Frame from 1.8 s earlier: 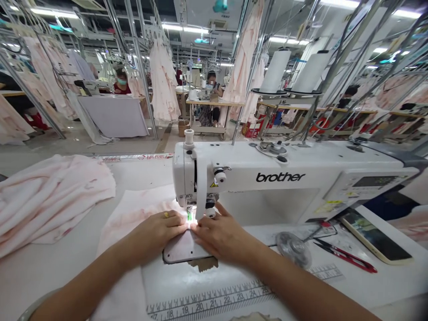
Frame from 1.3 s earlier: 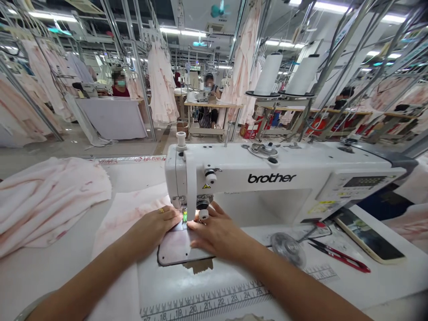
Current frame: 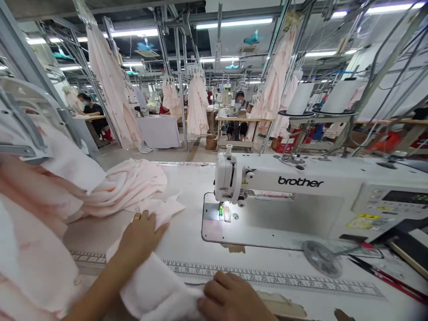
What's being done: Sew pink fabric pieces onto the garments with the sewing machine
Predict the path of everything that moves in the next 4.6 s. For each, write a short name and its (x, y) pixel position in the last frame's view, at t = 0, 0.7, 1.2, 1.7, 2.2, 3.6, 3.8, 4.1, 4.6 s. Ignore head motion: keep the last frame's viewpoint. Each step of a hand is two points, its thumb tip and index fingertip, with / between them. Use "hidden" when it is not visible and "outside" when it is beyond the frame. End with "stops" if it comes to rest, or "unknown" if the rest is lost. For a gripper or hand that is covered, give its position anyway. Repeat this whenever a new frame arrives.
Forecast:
small pink fabric piece: (148, 267) (227, 282) (188, 255) (190, 243) (198, 242) (193, 267) stops
large pink garment: (30, 254) (30, 254) (30, 254) hidden hidden hidden (104, 257) (148, 287) (145, 283)
right hand: (203, 301)/(205, 303) (207, 276)/(205, 267) (200, 236)/(197, 236) (224, 236)/(218, 235) (228, 224)/(224, 223) outside/(162, 301) outside (201, 268)/(195, 265) (206, 255)/(202, 261)

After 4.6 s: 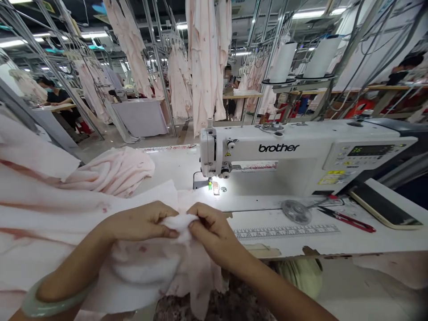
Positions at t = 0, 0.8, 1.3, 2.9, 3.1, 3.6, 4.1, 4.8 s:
large pink garment: (137, 254) (143, 237) (142, 222) (166, 198) (161, 195) (161, 198) stops
left hand: (177, 232)/(180, 227) (179, 188)/(188, 166) (166, 165)/(159, 170) (208, 188)/(203, 192) (205, 195)/(201, 200) (203, 195)/(200, 200) (202, 197)/(198, 200) (204, 195)/(203, 198)
right hand: (191, 222)/(188, 227) (187, 208)/(182, 203) (146, 264)/(148, 244) (215, 207)/(216, 208) (216, 211)/(220, 215) (212, 208)/(213, 206) (216, 207)/(216, 210) (213, 209)/(215, 207)

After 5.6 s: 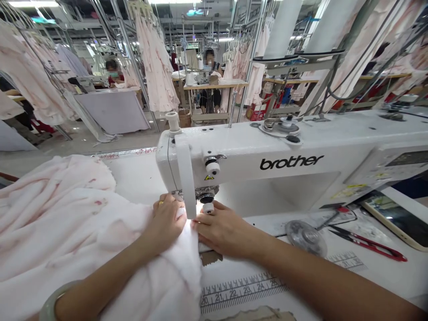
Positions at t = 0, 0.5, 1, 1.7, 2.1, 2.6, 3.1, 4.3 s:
large pink garment: (110, 245) (116, 240) (109, 252) (116, 256) (114, 248) (106, 249) (105, 251) (113, 248)
left hand: (179, 213)/(181, 219) (177, 211)/(172, 217) (181, 267)/(188, 237) (175, 271)/(192, 251) (179, 263)/(196, 245) (186, 246)/(193, 233) (159, 232)/(164, 239) (180, 239)/(182, 248)
right hand: (195, 235)/(196, 230) (196, 234)/(197, 225) (201, 235)/(207, 224) (197, 292)/(205, 293) (198, 285)/(207, 285) (199, 263)/(203, 264) (197, 290)/(207, 274) (200, 247)/(195, 242)

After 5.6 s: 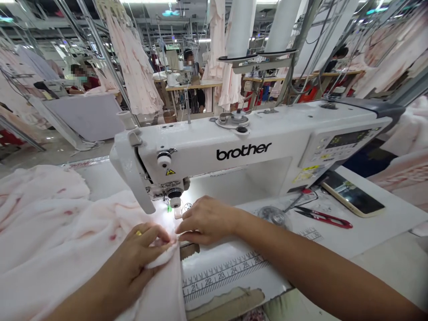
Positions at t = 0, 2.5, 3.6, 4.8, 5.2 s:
large pink garment: (87, 250) (29, 318) outside (50, 303) (46, 311)
left hand: (159, 258)/(177, 254) outside outside unknown
right hand: (180, 244)/(178, 239) outside outside outside outside

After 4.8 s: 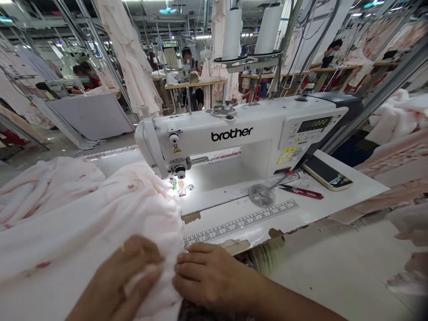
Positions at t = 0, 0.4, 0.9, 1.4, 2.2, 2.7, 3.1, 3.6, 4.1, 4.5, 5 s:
large pink garment: (100, 236) (99, 240) (101, 222) (112, 211) (111, 207) (118, 203) (112, 210) (100, 215) (90, 215) (88, 214) (98, 210)
right hand: (178, 283)/(183, 284) (188, 278)/(192, 279) (193, 267)/(182, 270) (191, 255)/(189, 258) (182, 241)/(189, 244) (179, 253)/(190, 245) (185, 236)/(188, 241) (184, 232)/(189, 236) (180, 226)/(183, 225) (174, 227)/(186, 223) (179, 223)/(186, 224)

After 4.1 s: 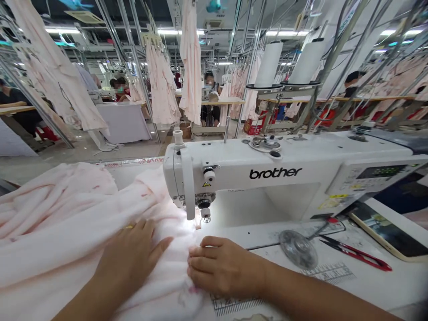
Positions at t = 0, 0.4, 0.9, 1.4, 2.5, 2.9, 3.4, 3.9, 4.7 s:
small pink fabric piece: hidden hidden hidden hidden (178, 292) (187, 301) stops
large pink garment: (94, 245) (92, 245) (104, 238) (107, 231) (103, 240) (109, 247) (112, 245) (115, 245) (113, 248)
left hand: (164, 235)/(153, 240) (155, 232)/(147, 247) (155, 241)/(181, 224) (167, 212)/(172, 220) (174, 230)/(164, 245) (192, 243)/(177, 250) (187, 245)/(182, 240) (180, 253)/(194, 249) (171, 257)/(196, 249)
right hand: (194, 281)/(197, 277) (187, 281)/(201, 276) (193, 275)/(200, 275) (191, 241)/(195, 247) (196, 239)/(200, 242) (205, 250)/(204, 252) stops

